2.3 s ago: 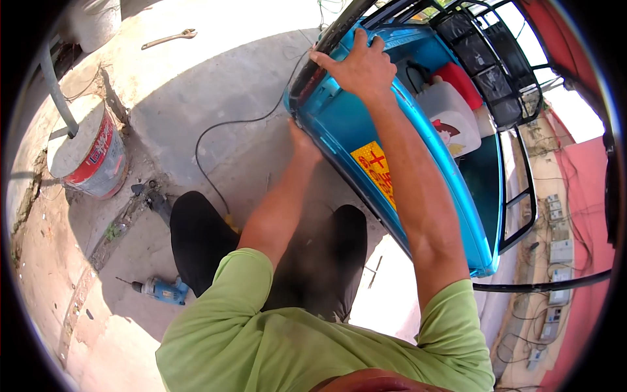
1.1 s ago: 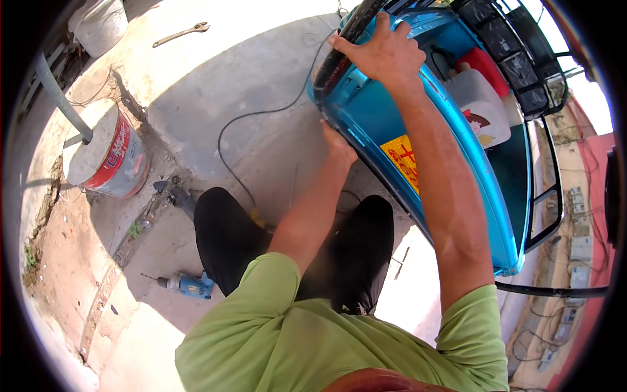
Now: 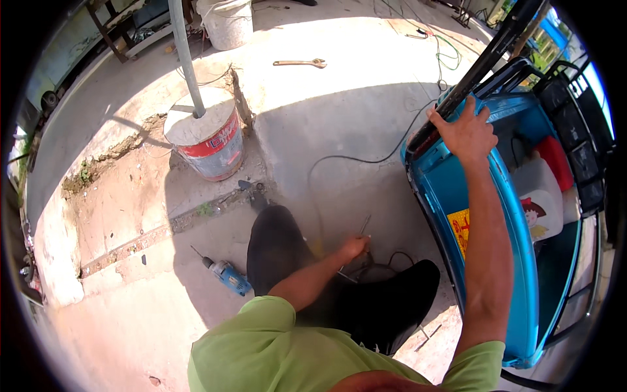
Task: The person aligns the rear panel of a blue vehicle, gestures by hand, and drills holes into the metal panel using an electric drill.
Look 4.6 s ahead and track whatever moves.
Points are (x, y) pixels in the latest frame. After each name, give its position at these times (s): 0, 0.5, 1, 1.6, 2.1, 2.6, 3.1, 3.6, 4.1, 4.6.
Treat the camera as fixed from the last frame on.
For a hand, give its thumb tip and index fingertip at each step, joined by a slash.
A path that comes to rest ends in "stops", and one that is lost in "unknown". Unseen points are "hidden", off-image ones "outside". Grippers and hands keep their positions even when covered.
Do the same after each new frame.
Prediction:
left hand: (368, 234)/(367, 246) (360, 238)/(359, 247) (395, 139)/(336, 58) unknown

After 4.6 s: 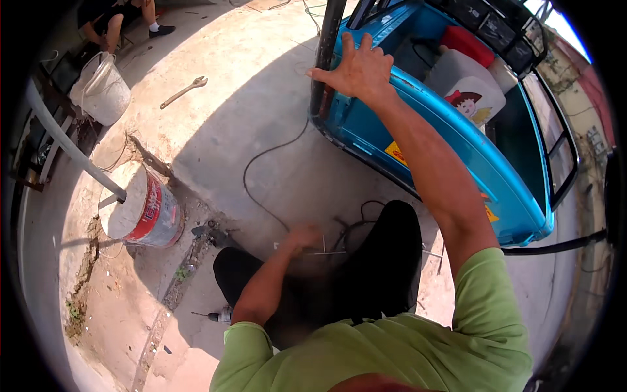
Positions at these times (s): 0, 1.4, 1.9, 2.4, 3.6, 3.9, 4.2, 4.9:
left hand: (322, 234)/(320, 229) (336, 203)/(339, 208) (325, 205)/(327, 210) (294, 208)/(296, 212) (279, 187)/(281, 190) (287, 192)/(290, 196) (290, 194)/(292, 198) (267, 184)/(272, 183)

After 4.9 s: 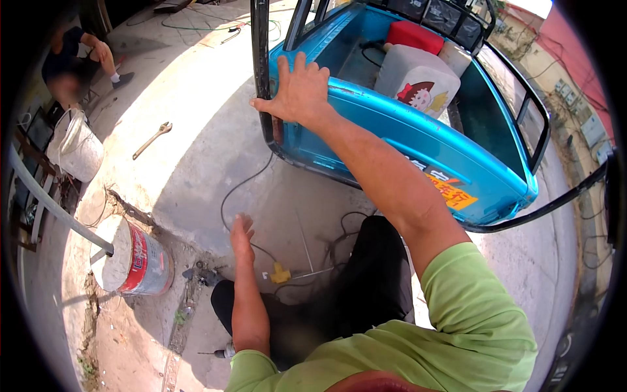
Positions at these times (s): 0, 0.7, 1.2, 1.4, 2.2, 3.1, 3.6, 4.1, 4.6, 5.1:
left hand: (239, 215)/(245, 214) (285, 198)/(291, 193) (302, 185)/(306, 176) (299, 185)/(302, 176) (289, 193)/(292, 189) (253, 179)/(256, 168) (297, 194)/(288, 169) (290, 213)/(272, 194) (264, 206)/(257, 198) (304, 240)/(294, 236)

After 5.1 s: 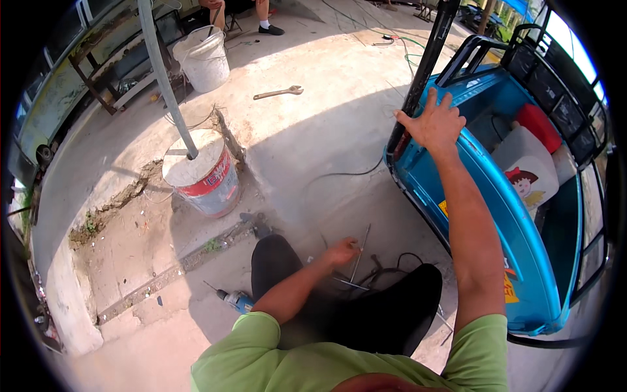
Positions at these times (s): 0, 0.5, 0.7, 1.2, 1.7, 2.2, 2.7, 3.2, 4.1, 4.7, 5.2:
left hand: (364, 251)/(357, 242) (284, 164)/(252, 134) (295, 171)/(240, 111) (224, 116)/(297, 91) (249, 109)/(297, 73) (352, 191)/(353, 181) (343, 248)/(339, 246) (351, 264)/(348, 259) (353, 257)/(345, 250) (359, 209)/(350, 164) (297, 178)/(260, 108)

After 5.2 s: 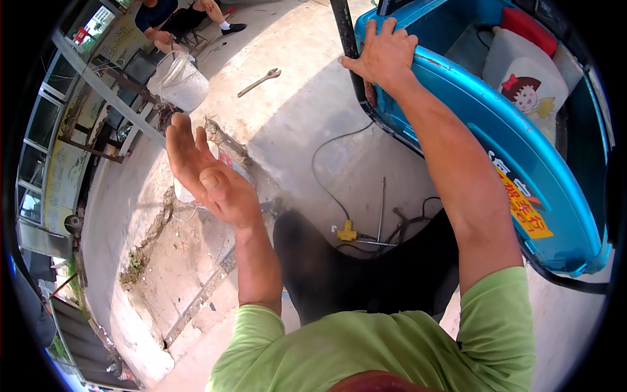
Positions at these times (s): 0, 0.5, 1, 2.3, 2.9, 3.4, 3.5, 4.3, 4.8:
left hand: (203, 174)/(171, 131) (339, 267)/(371, 195) (349, 218)/(361, 157) (329, 185)/(338, 136) (325, 185)/(332, 139) (198, 120)/(229, 105) (199, 122)/(230, 106) (239, 183)/(260, 176) (255, 193)/(274, 187)

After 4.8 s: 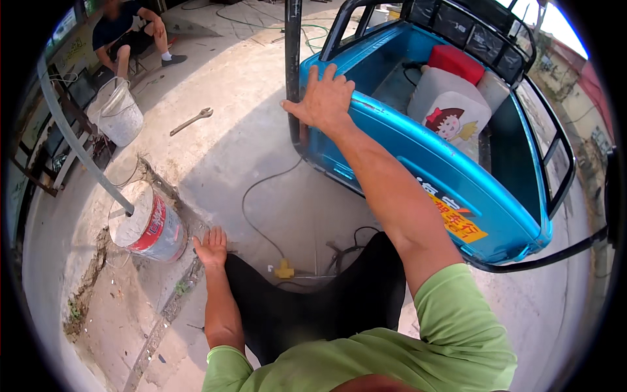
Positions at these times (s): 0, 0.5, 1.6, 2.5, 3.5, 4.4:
left hand: (193, 235)/(210, 228) (198, 231)/(215, 222) (201, 231)/(217, 224) (255, 151)/(251, 133) (244, 150)/(244, 136) (283, 256)/(278, 252)

